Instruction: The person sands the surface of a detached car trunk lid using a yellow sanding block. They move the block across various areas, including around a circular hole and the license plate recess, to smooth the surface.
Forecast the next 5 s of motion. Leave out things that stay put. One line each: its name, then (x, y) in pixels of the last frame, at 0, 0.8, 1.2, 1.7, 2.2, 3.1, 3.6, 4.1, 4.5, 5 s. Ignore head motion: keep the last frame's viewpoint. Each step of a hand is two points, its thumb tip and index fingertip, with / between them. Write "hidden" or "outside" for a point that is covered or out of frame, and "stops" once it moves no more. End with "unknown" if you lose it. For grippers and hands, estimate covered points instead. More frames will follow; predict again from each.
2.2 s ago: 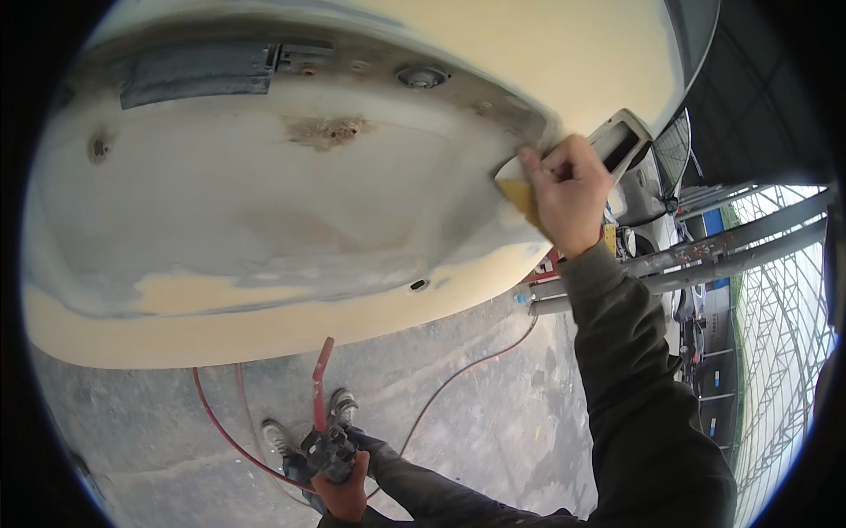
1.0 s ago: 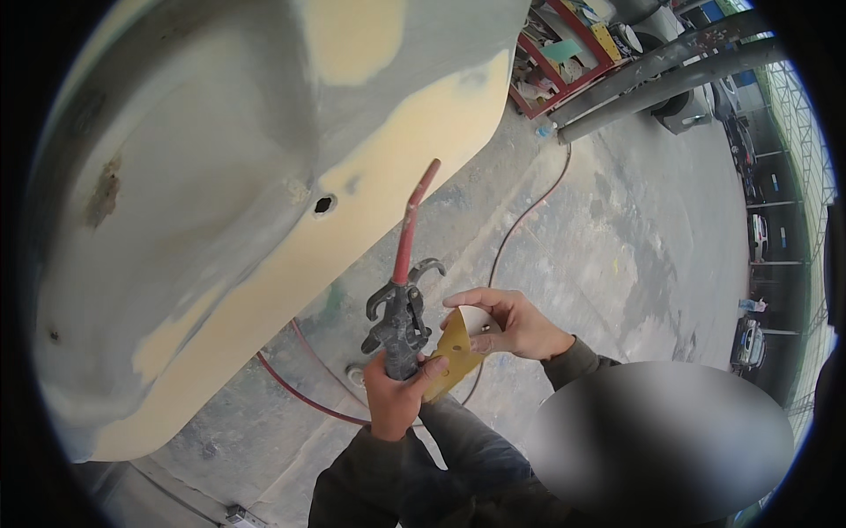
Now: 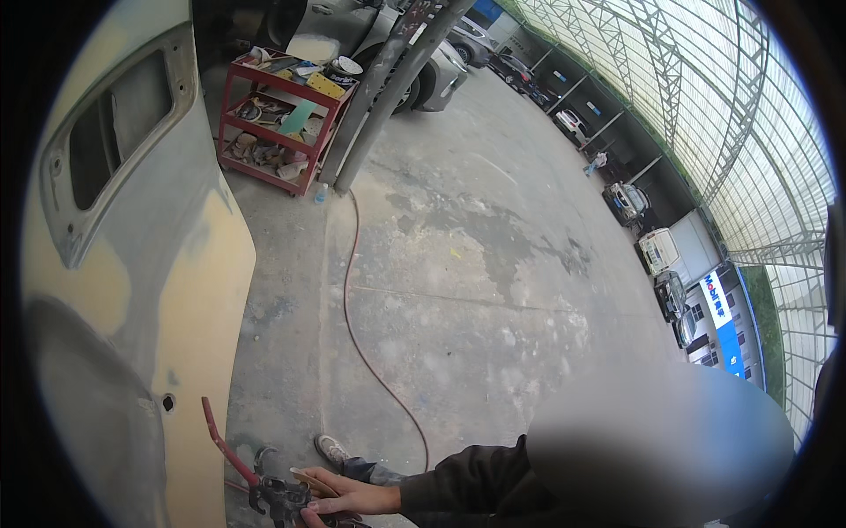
yellow sandpaper disc: (315, 483) (263, 412) (82, 285) (77, 280) (78, 275) hidden hidden (83, 295) (73, 283) (49, 265)
air blow gun with red nozzle: (278, 496) (323, 521) outside outside outside (317, 524) (312, 520) (311, 519) outside outside
left hand: (308, 504)/(303, 491) (352, 518)/(329, 514) (353, 523)/(332, 521) outside/(322, 527) outside (334, 520)/(319, 515) (326, 514)/(314, 510) (326, 515)/(312, 511) (330, 524)/(314, 519) (324, 526)/(313, 523)
right hand: (309, 489)/(292, 484) (239, 395)/(244, 402) (58, 281)/(78, 260) (53, 267)/(64, 261) (53, 269)/(68, 254) unknown

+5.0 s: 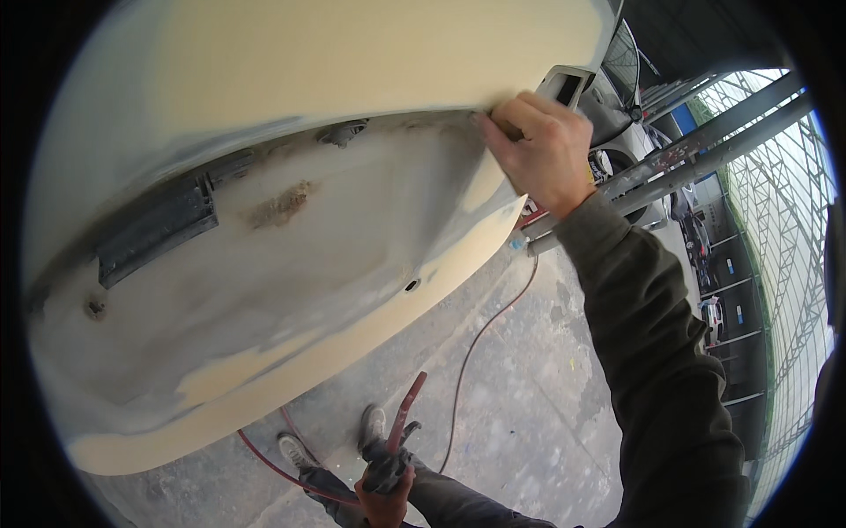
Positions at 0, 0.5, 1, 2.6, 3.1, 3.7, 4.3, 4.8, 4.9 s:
yellow sandpaper disc: (509, 132) (489, 152) (473, 132) (515, 135) (509, 130) (508, 158) (508, 122) (511, 133) (517, 147)
air blow gun with red nozzle: (387, 466) (373, 449) (353, 451) (401, 443) (409, 440) (401, 446) (408, 452) (398, 459) (400, 459)
left hand: (411, 470)/(402, 461) (401, 462)/(386, 450) (390, 460)/(375, 446) (421, 451)/(406, 436) (426, 450)/(415, 441) (417, 456)/(407, 447) (422, 461)/(414, 454) (413, 466)/(406, 460) (413, 466)/(405, 460)
right hand: (484, 127)/(506, 137) (475, 131)/(492, 142) (459, 131)/(482, 145) (488, 127)/(505, 131) (488, 131)/(498, 127) (494, 125)/(500, 131) (490, 118)/(497, 114) (490, 118)/(500, 116) (497, 120)/(505, 115)

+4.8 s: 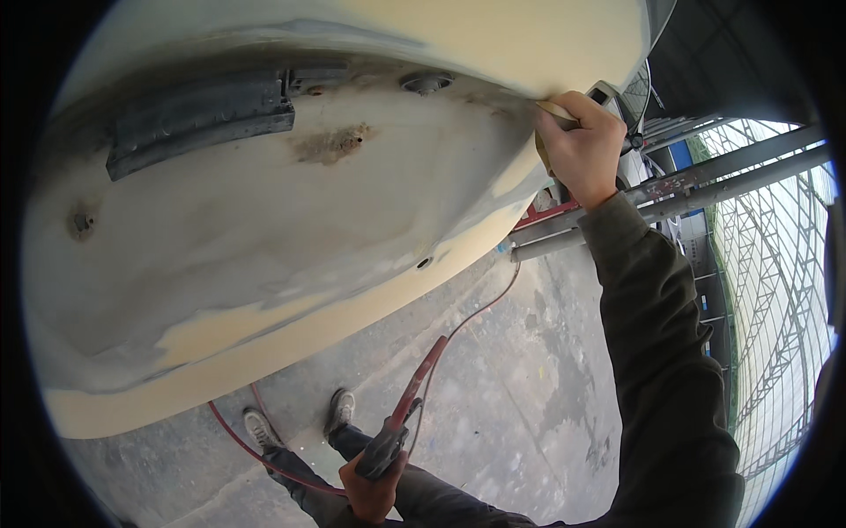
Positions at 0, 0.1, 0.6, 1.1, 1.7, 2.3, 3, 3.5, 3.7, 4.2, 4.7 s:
yellow sandpaper disc: (550, 129) (553, 143) (555, 140) (547, 155) (534, 108) (521, 154) (530, 136) (447, 450) (460, 441) (527, 265) (467, 136)
air blow gun with red nozzle: (383, 445) (386, 444) (382, 447) (378, 445) (374, 448) (364, 463) (367, 445) (390, 421) (373, 418) (381, 429) (466, 396)
left hand: (399, 453)/(391, 447) (399, 452)/(391, 446) (398, 453)/(390, 445) (399, 450)/(390, 442) (393, 455)/(383, 447) (389, 466)/(373, 453) (393, 452)/(364, 427) (425, 443)/(414, 435) (427, 434)/(413, 433) (432, 417)/(424, 423) (504, 384)/(488, 388)
right hand: (534, 111)/(541, 112) (540, 114)/(546, 112) (530, 111)/(553, 115) (526, 121)/(543, 133) (505, 105)/(538, 97) (529, 128)/(532, 135) (506, 113)/(542, 112) (423, 454)/(399, 445) (459, 417)/(419, 424) (549, 290)/(534, 271) (494, 126)/(463, 110)

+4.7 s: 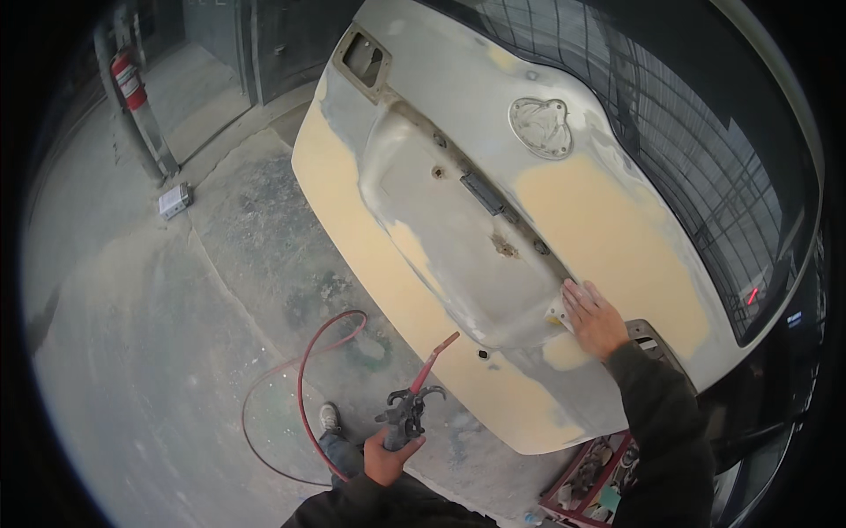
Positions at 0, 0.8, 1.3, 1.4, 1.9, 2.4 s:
yellow sandpaper disc: (560, 314) (503, 406) (442, 418) (441, 416) (443, 425) (472, 449)
air blow gun with red nozzle: (404, 413) (447, 407) (466, 426) (465, 432) (470, 436) (457, 418)
left hand: (422, 440)/(414, 436) (465, 436)/(454, 426) (476, 450)/(470, 441) (476, 458)/(470, 449) (470, 462)/(463, 447) (465, 446)/(453, 433)
right hand: (579, 324)/(568, 298) (513, 409)/(505, 406) (476, 443)/(465, 431) (473, 442)/(463, 432) (477, 441)/(464, 435) (485, 433)/(466, 429)

